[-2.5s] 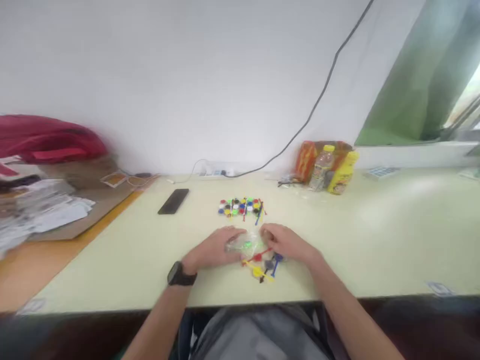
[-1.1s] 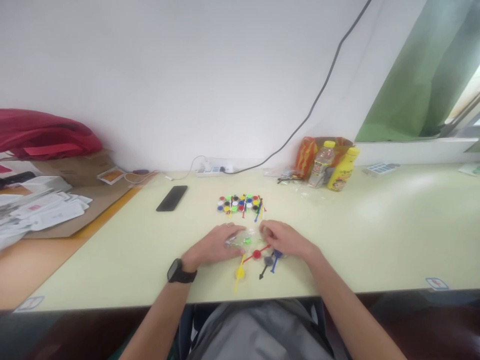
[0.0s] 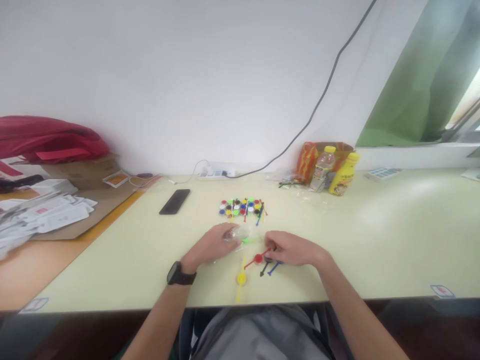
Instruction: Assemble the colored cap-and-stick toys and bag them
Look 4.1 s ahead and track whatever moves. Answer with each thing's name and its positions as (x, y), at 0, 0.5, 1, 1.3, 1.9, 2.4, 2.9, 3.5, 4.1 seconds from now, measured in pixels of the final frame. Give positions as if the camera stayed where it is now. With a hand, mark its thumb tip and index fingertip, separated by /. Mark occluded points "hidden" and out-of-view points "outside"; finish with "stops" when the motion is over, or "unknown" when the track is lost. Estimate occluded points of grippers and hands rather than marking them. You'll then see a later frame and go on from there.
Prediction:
yellow cap-and-stick toy: (241, 278) (241, 278) (241, 278) (241, 278) (241, 278) (239, 284) (239, 269) (246, 255) (252, 254)
red cap-and-stick toy: (258, 258) (254, 255) (255, 249) (250, 250) (243, 256) (243, 256) (243, 256) (243, 256) (257, 250)
right hand: (267, 257)/(270, 252) (265, 253)/(268, 258) (266, 247)/(267, 252) (263, 250)/(262, 254) (263, 244)/(258, 241) (247, 278)/(243, 282) (254, 268)/(251, 259) (263, 251)/(260, 256) (269, 253)/(267, 257)

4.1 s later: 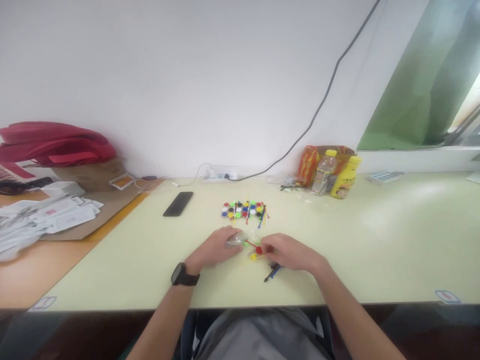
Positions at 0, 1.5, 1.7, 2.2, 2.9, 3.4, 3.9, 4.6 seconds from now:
clear plastic bag: (240, 240) (243, 239) (249, 236) (258, 243) (249, 229) (245, 228) stops
yellow cap-and-stick toy: (253, 256) (261, 241) (267, 238) (267, 239) (255, 229) (249, 229) stops
red cap-and-stick toy: (259, 250) (262, 232) (269, 227) (287, 225) (259, 218) (252, 219) (252, 225) (250, 224)
black cap-and-stick toy: (272, 270) (272, 270) (272, 270) (272, 270) (272, 270) (280, 251) (277, 231) (276, 218)
blue cap-and-stick toy: (276, 269) (276, 269) (276, 269) (276, 269) (276, 269) (275, 259) (279, 247) (285, 233)
left hand: (242, 247)/(244, 236) (249, 249)/(247, 221) (243, 231)/(248, 229) (251, 232)/(257, 233) (240, 220)/(236, 219) (232, 219)/(236, 206) (233, 222)/(245, 215) (235, 219)/(247, 223)
right hand: (271, 255)/(268, 259) (272, 238)/(269, 243) (276, 233)/(274, 237) (274, 232)/(270, 235) (280, 259)/(268, 245) (283, 258)/(276, 256) (280, 237)/(279, 240) (280, 220)/(275, 219)

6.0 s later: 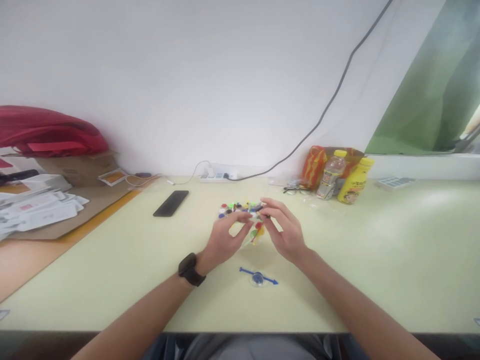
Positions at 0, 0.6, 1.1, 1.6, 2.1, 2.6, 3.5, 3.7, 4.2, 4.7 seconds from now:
red cap-and-stick toy: (259, 226) (259, 224) (259, 224) (260, 228) (255, 229) (249, 229) (250, 232) (253, 233) (256, 229) (258, 229)
black cap-and-stick toy: (259, 210) (258, 213) (260, 214) (260, 216) (257, 225) (253, 221) (255, 226) (258, 227) hidden hidden
blue cap-and-stick toy: (258, 277) (258, 277) (258, 277) (258, 277) (258, 277) (254, 271) (271, 230) (271, 207) (263, 215) (264, 218)
left hand: (251, 224)/(252, 218) (249, 222)/(253, 217) (252, 225)/(255, 221) (251, 225)/(255, 224) (246, 218)/(249, 218) (242, 215)/(244, 215) (245, 219)/(247, 220) (248, 223)/(251, 222) stops
right hand: (265, 218)/(259, 215) (267, 216)/(259, 215) (269, 216)/(260, 216) (264, 215)/(259, 219) (265, 214)/(262, 212) (253, 276)/(244, 274) (264, 212)/(261, 228) (277, 198)/(273, 202) (267, 210)/(261, 212) (271, 210)/(270, 204)

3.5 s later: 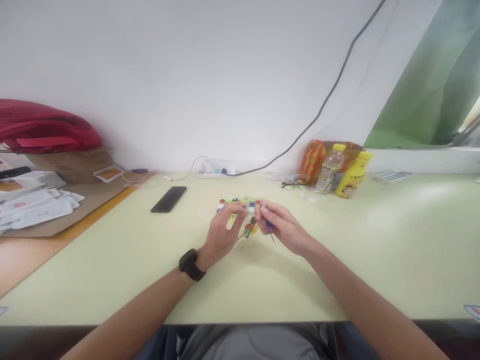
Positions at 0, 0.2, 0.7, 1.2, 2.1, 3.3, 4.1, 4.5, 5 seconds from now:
clear plastic bag: (250, 226) (252, 225) (254, 226) (254, 226) (246, 220) (263, 225) (249, 244) (247, 241) (250, 240)
yellow cap-and-stick toy: (255, 229) (257, 229) (257, 231) (258, 231) (252, 226) (268, 229) (253, 249) (252, 246) (255, 245)
red cap-and-stick toy: (248, 227) (251, 227) (254, 224) (256, 224) hidden hidden (247, 244) (245, 241) (249, 240)
black cap-and-stick toy: (253, 221) (255, 221) hidden hidden (247, 218) hidden (244, 237) stops
blue cap-and-stick toy: (269, 224) (269, 202) (260, 210) (262, 213) (239, 230) hidden (239, 243) stops
left hand: (243, 214)/(245, 215) (246, 218)/(249, 217) (247, 220)/(250, 220) (246, 219)/(250, 219) (230, 217)/(232, 217) (258, 230)/(261, 223) (251, 219)/(251, 220) (244, 212)/(245, 214) (245, 215)/(245, 211)
right hand: (261, 207)/(259, 222) (275, 193)/(271, 196) (265, 204)/(259, 206) (269, 205)/(268, 199) (261, 213)/(260, 200) (269, 196)/(267, 205) (261, 214)/(259, 215) (262, 215)/(260, 212) (265, 212)/(261, 215)

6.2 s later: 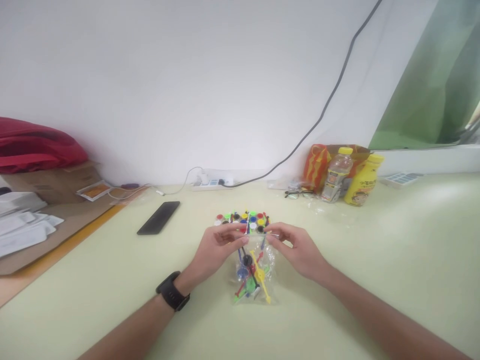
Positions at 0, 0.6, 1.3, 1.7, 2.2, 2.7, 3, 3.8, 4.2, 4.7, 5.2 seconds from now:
clear plastic bag: (253, 270) (258, 265) (258, 272) (260, 267) (269, 267) (313, 248) (340, 235) stops
yellow cap-and-stick toy: (259, 274) (264, 268) (263, 272) (265, 265) (274, 267) hidden hidden hidden hidden hidden hidden
red cap-and-stick toy: (251, 271) (255, 265) (254, 269) (254, 272) (261, 273) hidden hidden hidden hidden hidden hidden
black cap-and-stick toy: (247, 261) (250, 256) (249, 259) (250, 257) (257, 256) hidden hidden hidden hidden hidden hidden
blue cap-and-stick toy: (243, 272) (246, 267) (245, 271) (248, 268) (255, 265) hidden hidden hidden hidden hidden hidden
white cap-and-stick toy: hidden hidden hidden hidden hidden (254, 226) (254, 226) (256, 235) (255, 248) stops
left hand: (250, 241)/(249, 228) (244, 236)/(245, 235) (253, 241)/(251, 244) (249, 241)/(249, 243) (250, 239)/(249, 239) (223, 221)/(224, 217) (239, 235)/(244, 232) (254, 252)/(261, 233) (255, 253)/(258, 250) (259, 252)/(257, 248) (258, 249)/(257, 247)
right hand: (267, 236)/(264, 233) (274, 234)/(265, 238) (265, 244)/(264, 243) (271, 238)/(262, 240) (270, 239)/(271, 248) (304, 222)/(302, 224) (274, 239)/(268, 234) (273, 243)/(268, 236) (285, 231)/(276, 218) (269, 238)/(265, 243) (268, 246)/(264, 250)

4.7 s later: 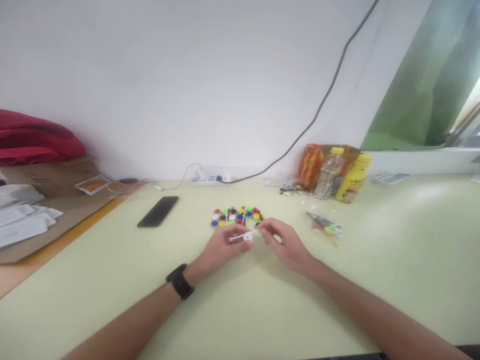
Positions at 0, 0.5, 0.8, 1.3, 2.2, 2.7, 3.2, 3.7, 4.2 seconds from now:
white cap-and-stick toy: (247, 236) (248, 236) (249, 238) (252, 240) (254, 239) (254, 242) (286, 207) hidden hidden
left hand: (253, 242)/(251, 239) (252, 239)/(252, 238) (253, 240)/(252, 240) (252, 242)/(249, 244) (253, 243)/(250, 239) (255, 247)/(250, 244) (243, 239)/(246, 234) (259, 254)/(263, 226) (254, 249)/(265, 232)
right hand: (262, 230)/(259, 234) (261, 236)/(258, 240) (259, 242)/(258, 245) (258, 234)/(258, 237) (253, 239)/(262, 250) (253, 238)/(259, 248) (285, 208)/(286, 213) (271, 224)/(266, 222) (267, 225)/(260, 227)

